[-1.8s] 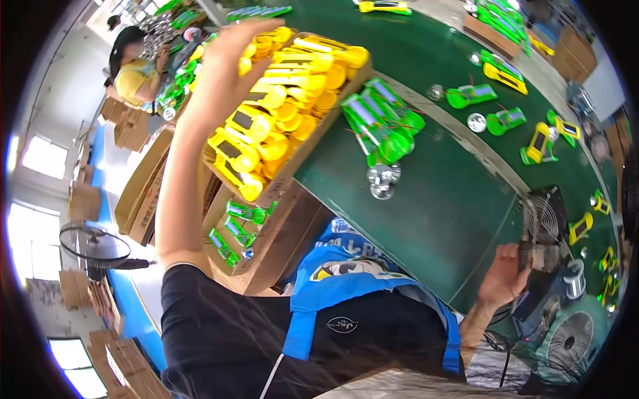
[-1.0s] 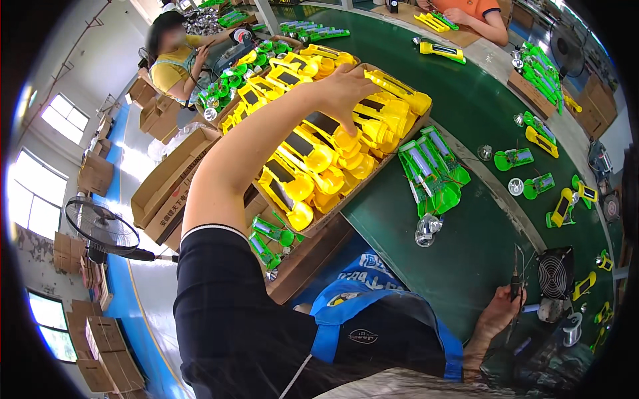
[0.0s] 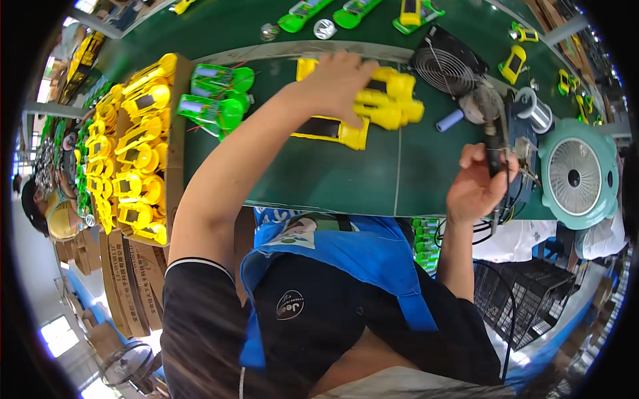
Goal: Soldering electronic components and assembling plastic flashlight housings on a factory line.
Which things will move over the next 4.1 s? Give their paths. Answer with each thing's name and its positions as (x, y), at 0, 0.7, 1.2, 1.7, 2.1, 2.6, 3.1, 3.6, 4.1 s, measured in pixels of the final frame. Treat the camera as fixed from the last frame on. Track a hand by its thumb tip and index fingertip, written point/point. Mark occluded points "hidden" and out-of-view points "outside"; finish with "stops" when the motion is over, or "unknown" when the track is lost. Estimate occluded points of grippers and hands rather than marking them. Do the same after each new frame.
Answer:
soldering iron: (493, 150) (468, 152) (416, 142) (414, 118) (477, 123) (437, 191) (415, 197) stops
yellow flashlight shell with solar panel: (327, 129) (350, 135) (374, 155) (367, 148) (359, 133) stops
green flashlight shell with circuit board: (357, 11) (357, 11) (367, 10) (278, 113) (351, 169) stops
left hand: (354, 118)/(376, 63) (340, 156)/(343, 148) (374, 9)/outside (271, 152)/(272, 102) (324, 196)/(324, 157) (352, 183)/(356, 177) (347, 175)/(347, 170) (348, 175)/(348, 170) (346, 180)/(347, 171)
right hand: (508, 181)/(505, 153) (490, 183)/(481, 149) (408, 158)/(420, 138) (410, 123)/(418, 111) (492, 146)/(488, 120) (439, 195)/(439, 187) (422, 196)/(427, 194) stops

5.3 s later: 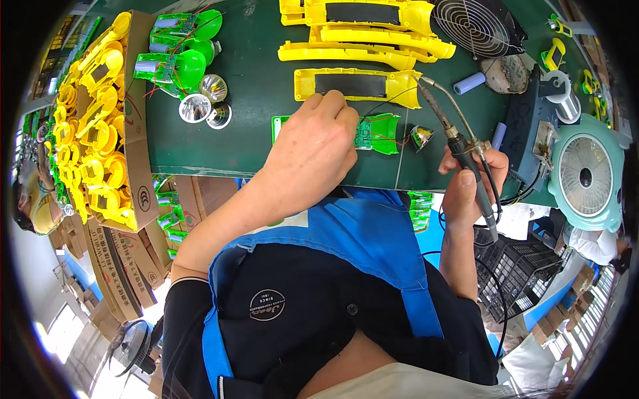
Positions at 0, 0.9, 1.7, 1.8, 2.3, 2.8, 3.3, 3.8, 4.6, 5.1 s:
soldering iron: (461, 152) (380, 94) (426, 136) (423, 138) (420, 140) (439, 142) (439, 141) (452, 140) (462, 143) (442, 142)
yellow flashlight shell with solar panel: (356, 86) (351, 83) (375, 123) (375, 123) (375, 123) (375, 123) (375, 123) (382, 123) (356, 121) (355, 124)
green flashlight shell with circuit board: (339, 133) (326, 152) (326, 152) (326, 152) (326, 152) (326, 152) (326, 152) (326, 152) (340, 150) (331, 150)
left hand: (339, 138)/(337, 133) (315, 105)/(313, 104) (335, 113)/(334, 109) (334, 114)/(334, 109) (330, 114)/(335, 107) (334, 113)/(335, 108) (334, 113)/(334, 108) (338, 122)/(347, 108) (362, 127)/(364, 124) (358, 127)/(358, 125)
right hand: (465, 173)/(478, 150) (376, 113)/(383, 95) (432, 131)/(431, 127) (431, 131)/(430, 127) (423, 136)/(426, 129) (451, 146)/(451, 136) (451, 148)/(448, 137) (463, 149)/(462, 133) (480, 139)/(467, 130) (448, 139)/(447, 132)

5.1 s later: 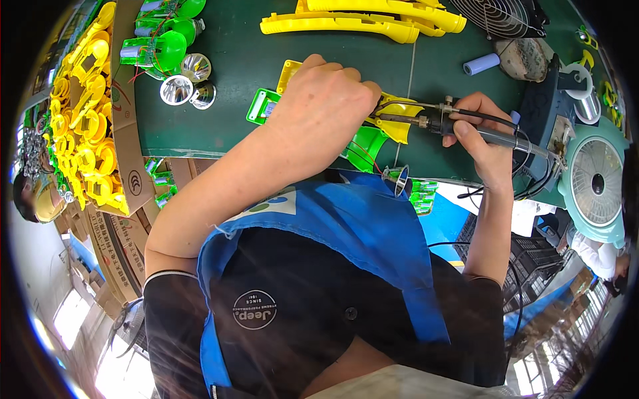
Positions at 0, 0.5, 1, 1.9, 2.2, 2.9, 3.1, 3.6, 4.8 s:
soldering iron: (447, 127) (467, 142) (426, 144) (464, 134) (453, 146) (427, 158) (424, 157) (440, 162) (464, 142)
green flashlight shell with circuit board: (321, 130) (320, 128) (322, 128) (324, 136) (339, 141) (341, 144) (340, 144) (343, 144) (322, 130)
left hand: (352, 105)/(352, 103) (355, 105)/(351, 103) (358, 106)/(354, 103) (290, 166)/(305, 160) (320, 147)/(324, 143) (326, 141)/(324, 140) stops
right hand: (455, 124)/(454, 116) (474, 141)/(471, 129) (401, 158)/(423, 135) (469, 153)/(475, 128) (465, 146)/(454, 137) (433, 156)/(433, 144) (430, 156)/(433, 144) (450, 160)/(447, 145) (479, 148)/(467, 134)

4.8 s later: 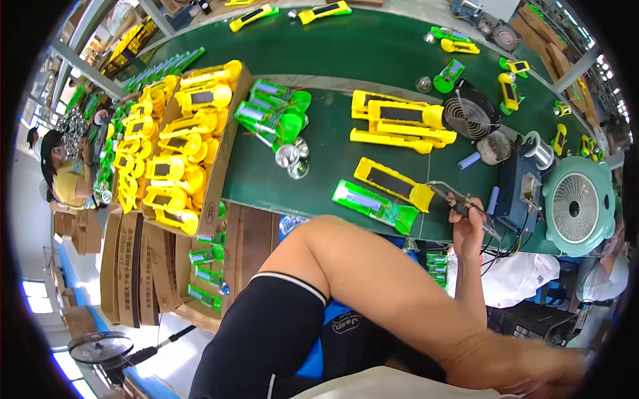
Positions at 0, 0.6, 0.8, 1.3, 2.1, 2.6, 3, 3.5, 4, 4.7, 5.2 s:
soldering iron: (463, 209) (474, 204) (475, 206) (474, 208) (479, 207) (450, 196) (460, 191) (440, 192) (490, 184) (446, 215) (442, 216)
yellow flashlight shell with solar panel: (393, 184) (396, 191) (389, 201) (389, 58) (388, 51) (388, 51) (388, 51) (388, 51) hidden hidden hidden
green flashlight shell with circuit board: (374, 205) (374, 205) (379, 216) (390, 72) (390, 58) (390, 58) (390, 58) (390, 58) hidden hidden hidden
yellow flashlight shell with solar panel: hidden hidden hidden hidden hidden (411, 192) (414, 180) (409, 179) (405, 165) stops
green flashlight shell with circuit board: (449, 75) (449, 75) (449, 75) (449, 75) (449, 75) (449, 75) (457, 83) (358, 73) (380, 186) (387, 189) (382, 189)
yellow flashlight shell with solar panel: hidden hidden hidden hidden hidden (398, 158) (384, 145) stops
right hand: (473, 210)/(465, 205) (488, 206)/(477, 203) (487, 208)/(477, 205) (488, 212)/(479, 201) (492, 209)/(481, 203) (445, 207)/(452, 192) (459, 192)/(458, 184) (437, 201)/(442, 186) (494, 196)/(500, 182) (453, 212)/(451, 210) (448, 214)/(449, 212)

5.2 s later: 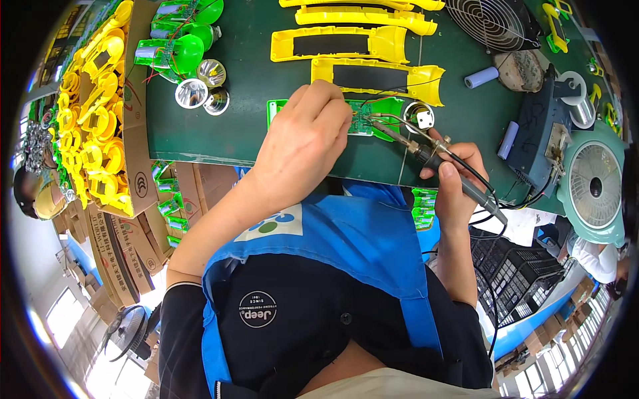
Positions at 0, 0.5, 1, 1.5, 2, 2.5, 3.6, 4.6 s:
soldering iron: (433, 161) (426, 161) (432, 157) (457, 150) (481, 142) (415, 113) (424, 118) (442, 121)
yellow flashlight shell with solar panel: (376, 80) (376, 80) (376, 80) (376, 80) (376, 80) (370, 99) (376, 109) (376, 109)
green flashlight shell with circuit board: (337, 117) (336, 116) (341, 116) (338, 116) (312, 134) stops
left hand: (341, 124)/(343, 118) (342, 121)/(342, 115) (341, 121)/(341, 115) (341, 123)/(341, 117) (344, 111)/(341, 87) (312, 92)/(313, 90) (331, 100)/(327, 96) (330, 102)/(327, 97)
right hand: (443, 161)/(445, 154) (430, 164)/(437, 156) (441, 162)/(446, 152) (466, 159)/(470, 145) (481, 161)/(496, 138) (396, 117)/(412, 98) (429, 110)/(430, 104) (447, 118)/(445, 110)

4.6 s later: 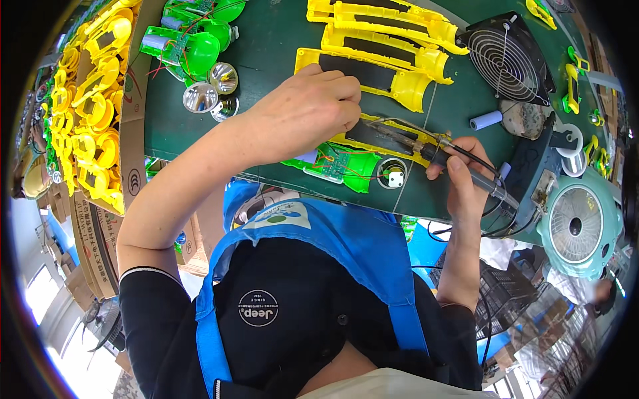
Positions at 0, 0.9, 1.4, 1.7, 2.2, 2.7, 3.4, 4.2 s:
soldering iron: (443, 159) (476, 135) (437, 143) (473, 169) (450, 158) (463, 165) (437, 169) (458, 174)
yellow flashlight shell with solar panel: (384, 139) (399, 141) (364, 140) (362, 133) stops
green flashlight shell with circuit board: (329, 163) (329, 163) (330, 170) (328, 163) (329, 160) (328, 160) (326, 160) (326, 190)
left hand: (342, 126)/(339, 123) (363, 157)/(372, 150) (369, 154)/(377, 150) (364, 144)/(368, 142) (366, 142)/(365, 142) (367, 140)/(364, 141) (370, 139)/(365, 138) (290, 178)/(302, 166)
right hand: (449, 158)/(447, 148) (486, 149)/(484, 131) (452, 161)/(446, 139) (485, 167)/(471, 157) (454, 157)/(455, 148) (470, 163)/(467, 154) (427, 187)/(444, 167) (473, 193)/(467, 169)

